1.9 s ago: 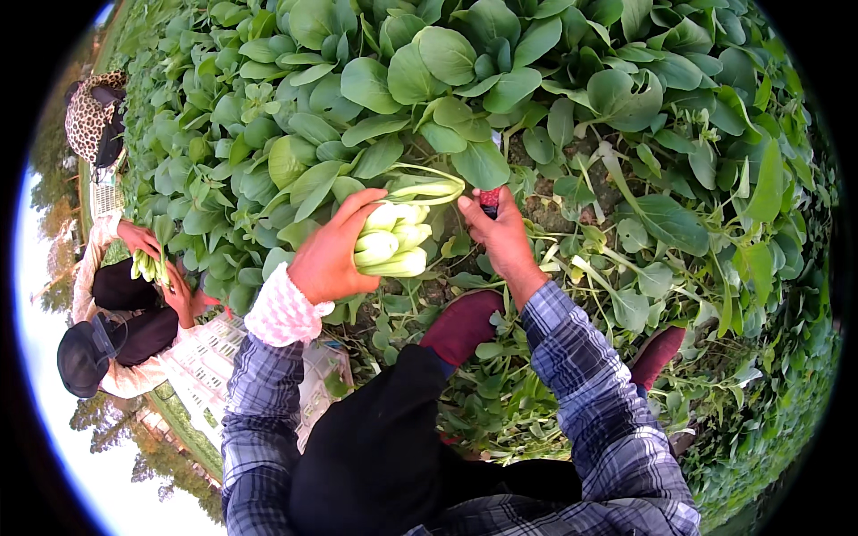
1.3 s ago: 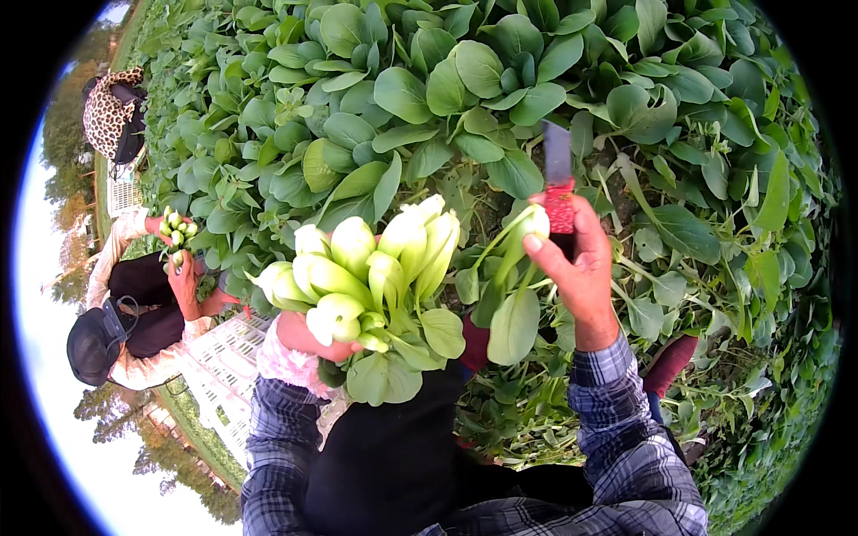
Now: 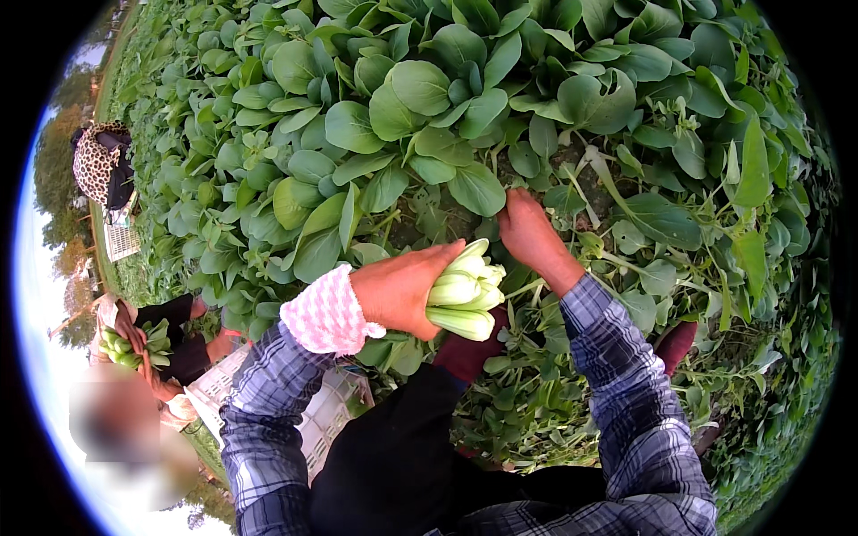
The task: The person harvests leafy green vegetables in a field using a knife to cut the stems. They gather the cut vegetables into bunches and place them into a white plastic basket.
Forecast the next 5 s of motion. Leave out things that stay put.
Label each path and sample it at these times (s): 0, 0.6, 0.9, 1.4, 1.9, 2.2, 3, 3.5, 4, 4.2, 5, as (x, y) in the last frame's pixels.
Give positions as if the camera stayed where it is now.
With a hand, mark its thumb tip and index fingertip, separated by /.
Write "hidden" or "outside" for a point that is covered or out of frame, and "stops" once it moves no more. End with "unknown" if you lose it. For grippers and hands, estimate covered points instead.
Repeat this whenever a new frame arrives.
red-handled knife: (482, 198) (472, 166) (466, 175) (463, 177) (460, 180) (460, 174) (459, 160) (452, 157) (482, 186) (512, 184) (482, 181)
bunch of bok choy: (449, 295) (413, 198) (399, 205) (391, 200) (394, 197) (406, 200) (402, 199) (403, 203) (389, 237) (369, 274) (350, 312)
left hand: (431, 327)/(464, 236) (391, 229)/(404, 172) (377, 233)/(394, 173) (371, 224)/(383, 163) (376, 224)/(386, 158) (381, 222)/(394, 171) (373, 216)/(384, 175) (376, 222)/(386, 181) (372, 276)/(387, 197) (356, 342)/(375, 243) (343, 388)/(334, 247)
right hand: (497, 210)/(497, 187) (472, 184)/(473, 178) (470, 186)/(472, 177) (460, 188)/(460, 178) (466, 194)/(466, 193) (455, 178)/(458, 170) (459, 176)/(465, 170) (453, 174)/(452, 172) (457, 221)/(467, 213) (446, 244)/(469, 187) (434, 274)/(429, 200)

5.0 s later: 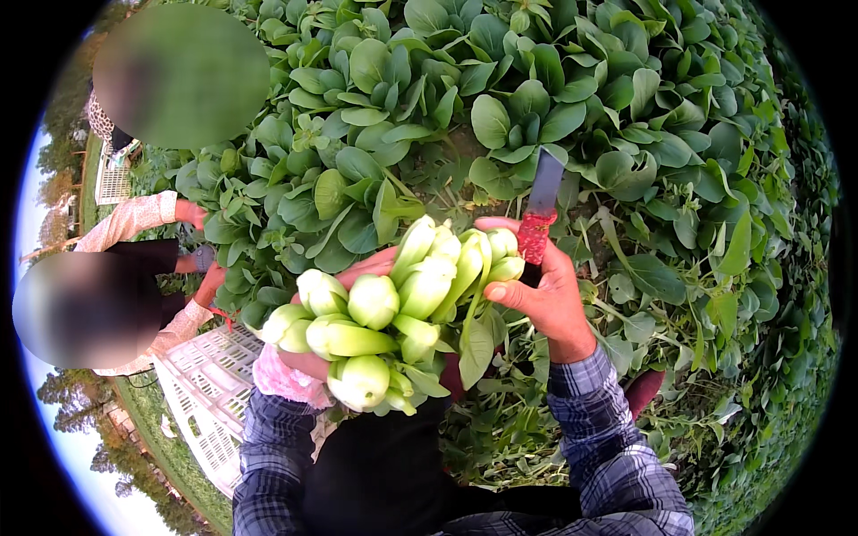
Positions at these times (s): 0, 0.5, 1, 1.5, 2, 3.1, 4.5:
red-handled knife: (539, 217) (528, 202) (524, 182) (151, 381) (202, 411) (241, 412) (368, 291)
bunch of bok choy: (395, 308) (428, 305) (390, 332) (189, 459) (228, 496) (266, 434) hidden
left hand: (374, 382)/(385, 244) (417, 378)/(410, 234) (371, 456)/(312, 281) (220, 492)/(183, 447) (231, 497)/(213, 485) (240, 439)/(246, 449) (216, 452)/(229, 449)
right hand: (483, 287)/(487, 222) (467, 265)/(475, 213) (472, 296)/(481, 227) (170, 416)/(185, 372) (221, 436)/(212, 411) (246, 413)/(234, 408) (378, 319)/(394, 310)

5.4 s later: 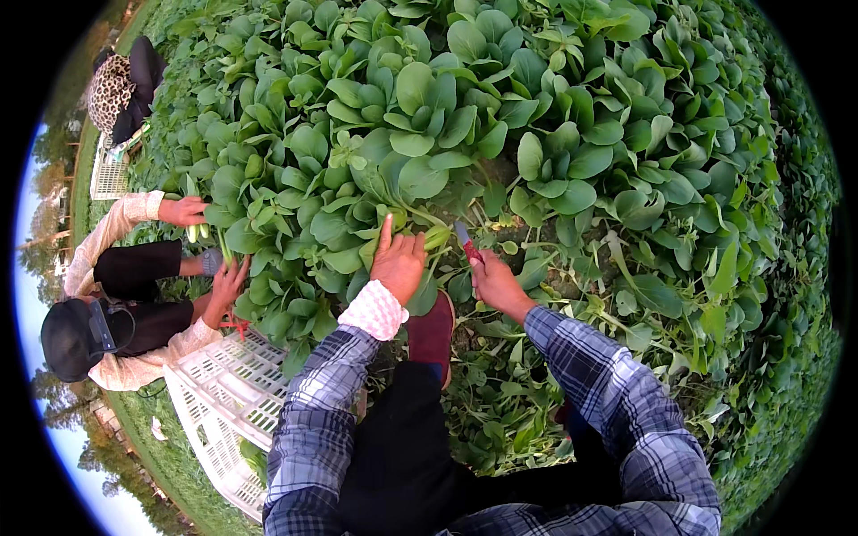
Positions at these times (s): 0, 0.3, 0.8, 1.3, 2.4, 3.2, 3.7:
red-handled knife: (466, 244) (463, 247) (461, 248) (461, 246) (491, 225) (475, 182) (482, 177)
bunch of bok choy: (418, 243) (420, 241) (422, 243) (424, 250) (421, 276) (403, 204) (396, 212)
left hand: (420, 254)/(419, 234) (416, 255)/(416, 235) (416, 259)/(417, 240) (419, 268)/(419, 249) (468, 336)/(468, 268) (433, 198)/(439, 187) (417, 209)/(426, 184)
right hand: (470, 260)/(473, 262) (470, 260)/(476, 259) (467, 260)/(475, 262) (469, 260)/(476, 257) (476, 279)/(481, 252) (481, 203)/(482, 182) (491, 198)/(488, 179)

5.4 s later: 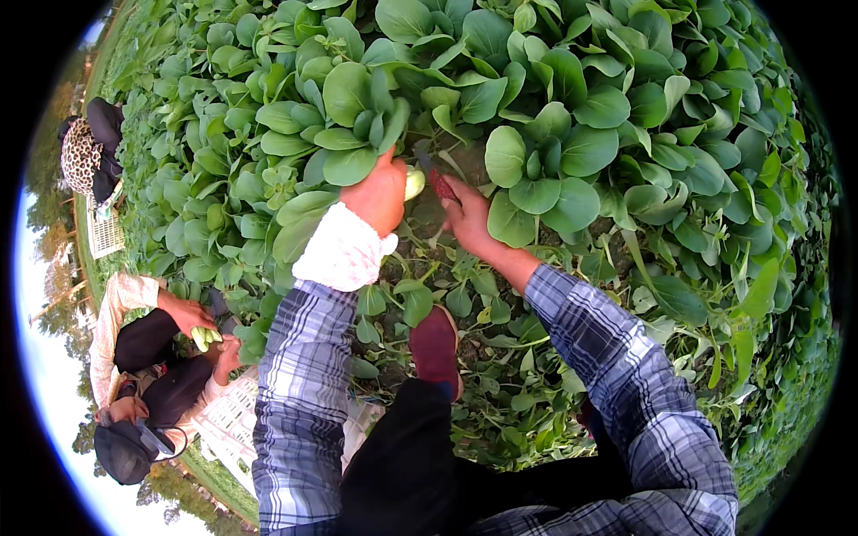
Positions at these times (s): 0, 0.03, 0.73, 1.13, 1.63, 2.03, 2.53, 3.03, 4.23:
red-handled knife: (434, 176) (435, 171) (409, 169) (399, 169) (401, 172) (407, 199) (441, 151) (376, 205) (439, 233)
bunch of bok choy: (389, 190) (385, 189) (345, 221) (345, 226) (348, 231) (347, 241) (368, 314) (351, 313) (378, 278)
left hand: (387, 201)/(394, 176) (382, 202)/(390, 174) (350, 231)/(336, 193) (349, 235)/(334, 200) (351, 241)/(336, 206) (352, 251)/(337, 217) (386, 325)/(378, 275) (369, 316)/(353, 250) (377, 303)/(394, 260)
right hand: (444, 202)/(443, 177) (444, 199)/(443, 173) (424, 198)/(419, 171) (417, 202)/(413, 176) (416, 200)/(412, 178) (408, 216)/(411, 205) (431, 186)/(437, 180) (399, 277)/(391, 237) (458, 256)/(461, 248)

